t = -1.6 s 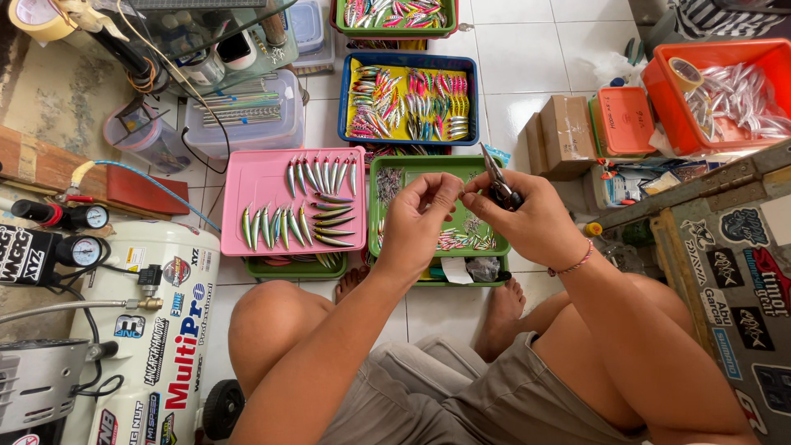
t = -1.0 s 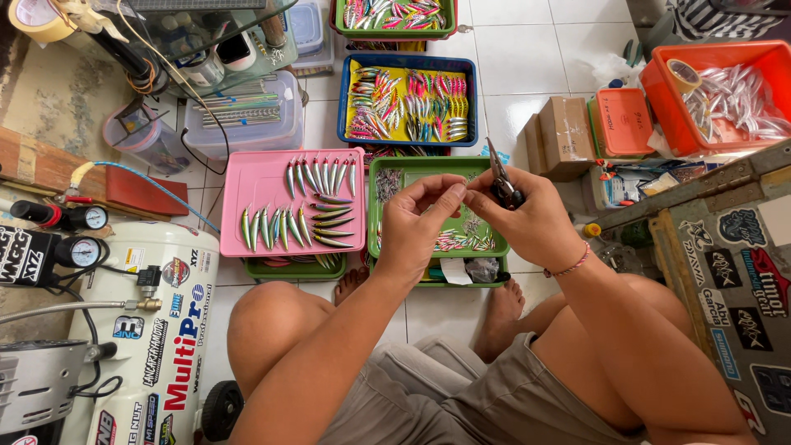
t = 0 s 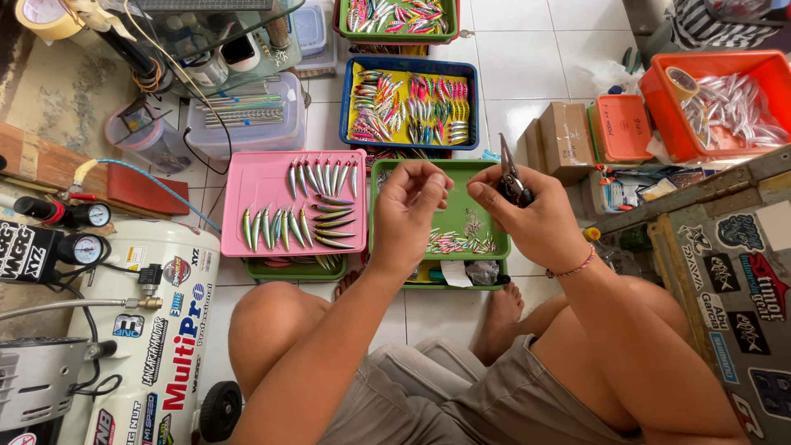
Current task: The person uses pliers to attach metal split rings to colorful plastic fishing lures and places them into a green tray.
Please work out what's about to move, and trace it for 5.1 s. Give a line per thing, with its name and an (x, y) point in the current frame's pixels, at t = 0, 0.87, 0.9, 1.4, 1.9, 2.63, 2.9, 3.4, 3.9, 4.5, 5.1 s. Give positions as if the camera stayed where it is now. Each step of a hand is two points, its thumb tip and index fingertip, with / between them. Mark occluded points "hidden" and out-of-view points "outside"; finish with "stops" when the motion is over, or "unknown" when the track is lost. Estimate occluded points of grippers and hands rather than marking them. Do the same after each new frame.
black-handled metal pliers: (512, 179) (521, 178) (520, 178) (516, 182) (482, 227) (486, 227) (517, 219) (525, 217) (527, 216) (524, 217) (489, 226)
left hand: (440, 177)/(443, 176) (468, 189)/(468, 179) (471, 191)/(472, 183) (456, 188)/(456, 184) (466, 191)/(466, 188) (473, 192)/(472, 187) (477, 192)/(479, 184) (485, 202)/(487, 193) (490, 206)/(489, 196) (489, 204)/(489, 198) (464, 188)/(461, 183)
right hand: (471, 187)/(476, 187) (486, 183)/(486, 184) (486, 182)/(487, 184) (491, 179)/(484, 169) (493, 223)/(474, 189) (500, 219)/(480, 189) (490, 217)/(489, 202) (492, 209)/(495, 207) (497, 209)/(498, 206) (493, 212)/(494, 213) (503, 217)/(483, 186)

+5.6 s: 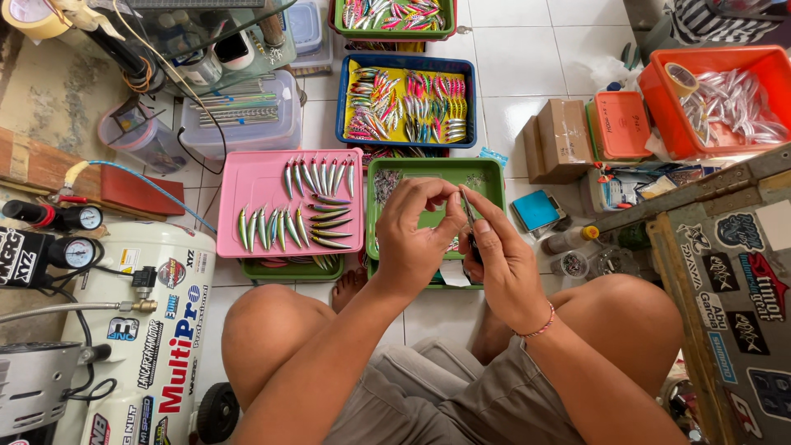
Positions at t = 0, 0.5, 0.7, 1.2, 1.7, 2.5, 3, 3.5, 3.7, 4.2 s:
black-handled metal pliers: (472, 229) (472, 230) (473, 230) (476, 220) (477, 216) (474, 213) (469, 216) (472, 225) (469, 218) (473, 233)
right hand: (483, 224)/(466, 192) (485, 224)/(465, 192) (485, 223)/(466, 192) (482, 217)/(466, 183) (481, 221)/(475, 211) (474, 220)/(480, 218) (478, 217)/(460, 232) (478, 219)/(460, 247) (474, 218)/(464, 224) (478, 215)/(459, 244)

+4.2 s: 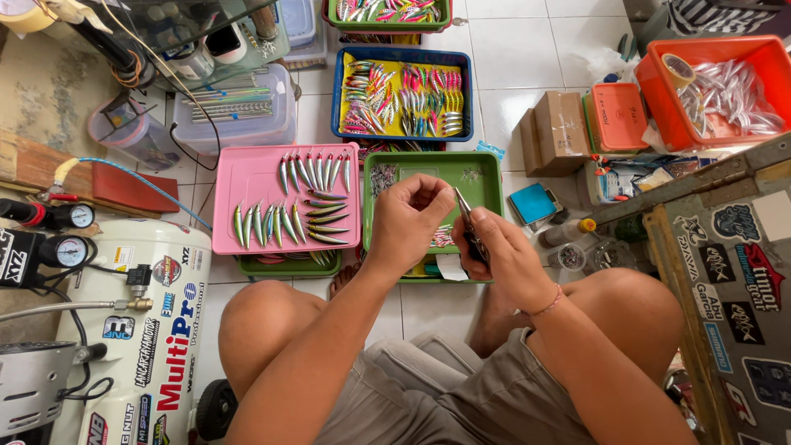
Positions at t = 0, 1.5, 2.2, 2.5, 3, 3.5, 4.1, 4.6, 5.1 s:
black-handled metal pliers: (471, 226) (500, 193) (486, 195) (459, 195) (418, 193) (413, 190) (409, 191) (403, 190) (413, 184)
small colorful fishing lure: hidden hidden (333, 184) (316, 169) hidden hidden hidden hidden hidden
left hand: (450, 193)/(451, 196) (402, 156)/(404, 155) (315, 150)/(334, 157) (299, 145)/(315, 151) (271, 139)/(288, 150) (271, 142)/(290, 150) (268, 143)/(287, 150) (276, 144)/(293, 149) (275, 145)/(292, 150)
right hand: (477, 208)/(457, 238) (471, 195)/(472, 193) (469, 195)/(474, 203) (447, 194)/(448, 196) (413, 194)/(413, 194) (413, 192)/(416, 192) (405, 192)/(411, 194) (398, 191)/(402, 192) (406, 181)/(407, 183)

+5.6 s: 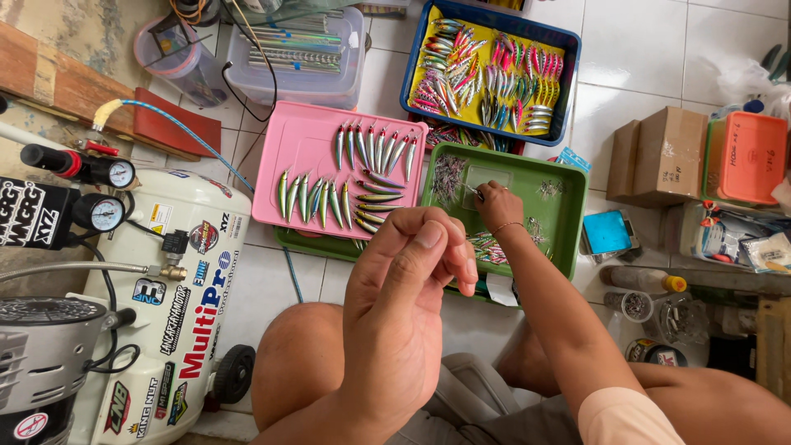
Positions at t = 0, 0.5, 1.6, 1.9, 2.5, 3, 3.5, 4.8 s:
black-handled metal pliers: (478, 195) (492, 187) (726, 336) (676, 403) (659, 397) (647, 383) (633, 375) (543, 218)
left hand: (433, 234)/(452, 244) (438, 230)/(456, 240) (633, 320)/(638, 310) (620, 301)/(620, 286) (639, 325)/(637, 310) (668, 346)/(664, 325) (634, 319)/(630, 304) (435, 225)/(447, 232)
right hand: (475, 195)/(479, 195) (489, 188)/(495, 189) (661, 324)/(695, 312) (697, 380)/(629, 395) (675, 363)/(612, 390) (661, 350)/(603, 375) (652, 346)/(596, 368) (537, 219)/(536, 221)

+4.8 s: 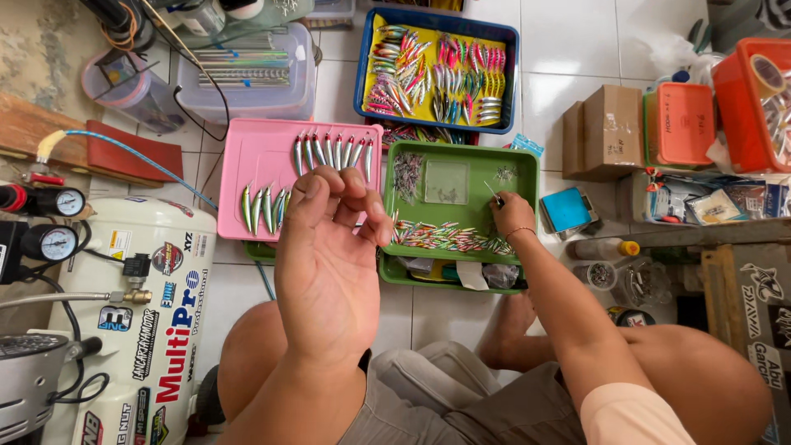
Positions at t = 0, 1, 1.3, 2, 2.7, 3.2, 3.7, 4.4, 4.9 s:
black-handled metal pliers: (499, 200) (541, 233) (574, 261) (557, 277) (595, 243) (555, 260) (585, 249) (531, 282) (514, 291)
left hand: (321, 189)/(336, 195) (446, 193)/(511, 182) (461, 201)/(535, 187) (458, 214)/(542, 200) (520, 246)/(519, 234) (508, 238)/(504, 212) (536, 259)/(521, 228) (506, 253)/(504, 256) (494, 257)/(499, 264)
right hand: (493, 202)/(494, 205) (495, 251)/(496, 239) (513, 267)/(516, 260) (502, 287)/(503, 276) (547, 237)/(543, 227) (539, 259)/(515, 234) (542, 244)/(539, 243) (545, 268)/(517, 223) (527, 280)/(498, 238)

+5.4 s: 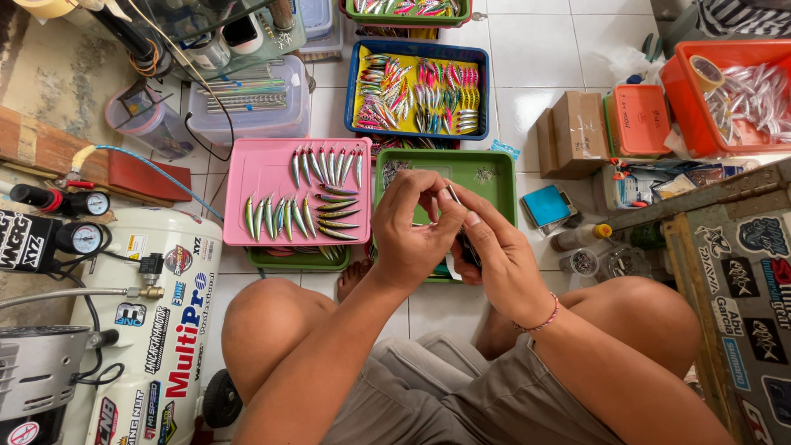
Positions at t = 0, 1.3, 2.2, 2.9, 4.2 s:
black-handled metal pliers: (462, 227) (465, 203) (462, 205) (463, 214) (503, 196)
left hand: (439, 190)/(443, 193) (446, 188)/(448, 187) (442, 188)/(444, 188) (444, 187)/(445, 189) (368, 154)/(375, 161)
right hand: (471, 215)/(445, 186) (469, 206)/(463, 220) (466, 205)/(456, 216) (468, 204)/(457, 239) (493, 206)/(495, 208)

